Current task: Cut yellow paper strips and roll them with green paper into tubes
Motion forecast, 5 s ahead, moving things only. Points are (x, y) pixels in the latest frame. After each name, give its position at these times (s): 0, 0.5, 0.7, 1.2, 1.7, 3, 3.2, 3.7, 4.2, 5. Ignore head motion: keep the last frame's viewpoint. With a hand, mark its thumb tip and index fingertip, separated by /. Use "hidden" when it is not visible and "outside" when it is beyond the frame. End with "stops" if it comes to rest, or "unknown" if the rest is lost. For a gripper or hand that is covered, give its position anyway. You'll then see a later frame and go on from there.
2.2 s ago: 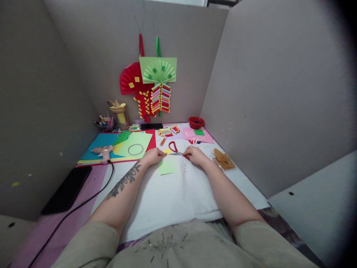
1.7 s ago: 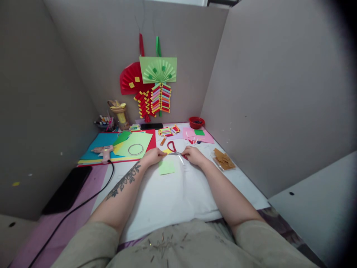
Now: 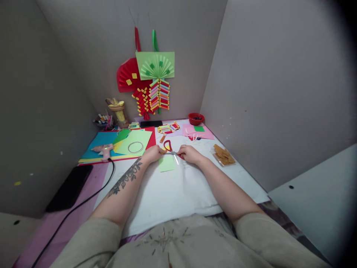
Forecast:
red-handled scissors: (173, 153) (173, 154) (175, 153) (188, 137) (186, 141) stops
right hand: (182, 155)/(175, 155) (183, 155)/(175, 156) (184, 155)/(177, 154) (191, 144)/(187, 137) (174, 151)/(170, 147) (172, 151)/(168, 150) (170, 150)/(168, 151) stops

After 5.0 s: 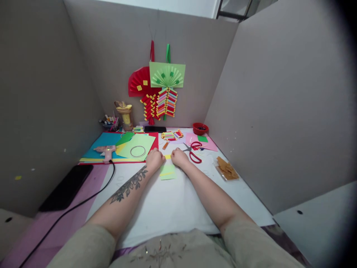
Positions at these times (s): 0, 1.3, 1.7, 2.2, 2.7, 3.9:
left hand: (163, 156)/(162, 158) (162, 160)/(163, 162) (155, 156)/(160, 156) (157, 156)/(161, 157) (161, 156)/(163, 157) (163, 157)/(163, 159)
right hand: (173, 155)/(172, 156) (177, 160)/(173, 161) (184, 154)/(179, 152) (193, 152)/(192, 150) (187, 151)/(192, 150) (187, 150)/(188, 149)

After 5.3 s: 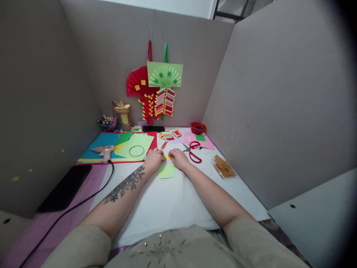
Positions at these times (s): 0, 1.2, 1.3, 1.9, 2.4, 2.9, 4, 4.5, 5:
red-handled scissors: (189, 149) (189, 149) (189, 149) (183, 153) (182, 153) (181, 155) stops
left hand: (165, 159)/(166, 161) (161, 156)/(160, 158) (160, 155)/(159, 156) (163, 157)/(166, 158) (163, 157)/(167, 157) (165, 157)/(168, 157) (166, 157)/(168, 158) stops
right hand: (172, 157)/(168, 156) (192, 153)/(192, 151) (193, 152)/(192, 150) (190, 156)/(185, 155) (190, 156)/(185, 155) (189, 157)/(184, 157) stops

